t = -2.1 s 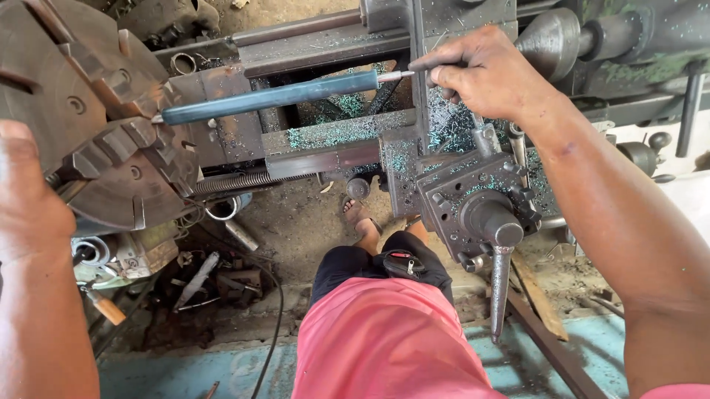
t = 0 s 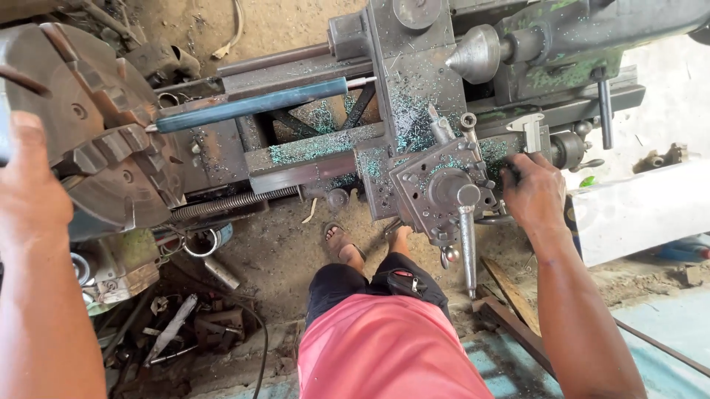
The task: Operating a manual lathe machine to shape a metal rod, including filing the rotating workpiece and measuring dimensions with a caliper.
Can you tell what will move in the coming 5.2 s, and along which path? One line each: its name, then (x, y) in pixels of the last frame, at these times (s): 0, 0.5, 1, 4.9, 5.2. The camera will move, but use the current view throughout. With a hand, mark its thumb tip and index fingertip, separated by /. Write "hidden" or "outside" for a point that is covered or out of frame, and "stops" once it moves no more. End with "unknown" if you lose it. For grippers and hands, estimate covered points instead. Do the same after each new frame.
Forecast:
blue-coated metal rod: (257, 104) (257, 104) (257, 104) (273, 107) (269, 105)
small dark rag: (511, 175) (507, 169) (638, 182) hidden hidden
dark tailstock handwheel: hidden hidden outside (652, 10) (655, 12)
left hand: (27, 117)/(43, 160) (43, 123)/(13, 122) (76, 141)/(57, 192) (364, 88)/(343, 73) (354, 83)/(341, 72)
right hand: (508, 169)/(506, 158) (504, 167)/(501, 152) (624, 176)/(637, 163) outside (648, 19)/(635, 19)

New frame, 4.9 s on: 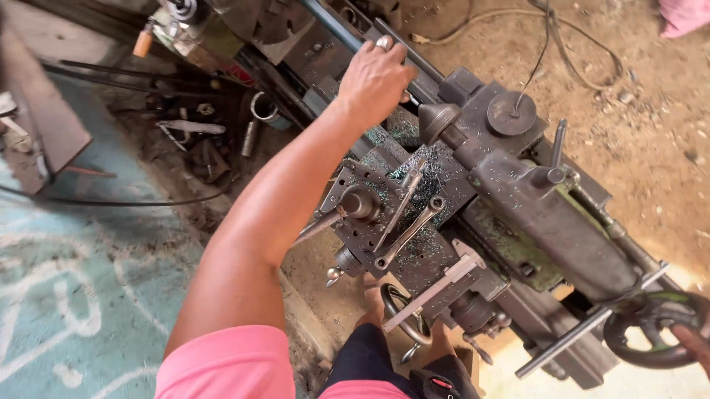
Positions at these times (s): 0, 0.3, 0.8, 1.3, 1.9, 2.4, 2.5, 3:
blue-coated metal rod: (346, 35) (350, 36) (348, 35) (350, 32) (371, 47) stops
dark tailstock handwheel: (657, 328) (663, 339) (659, 337) (659, 332) (652, 323) (642, 321) (637, 317) (708, 352)
left hand: (408, 100)/(407, 76) (409, 93)/(411, 77) (414, 100)/(414, 74) (410, 88)/(410, 78) (349, 221)/(306, 216) (346, 216)/(305, 217) (346, 215)/(303, 217) (335, 212)/(296, 204)
right hand: (672, 322)/(686, 294) (660, 343)/(656, 336) (616, 358)/(640, 359) (620, 337)/(639, 322) (686, 330)/(688, 306) (655, 302)/(649, 331) (672, 287)/(648, 321) (701, 386)/(704, 382)

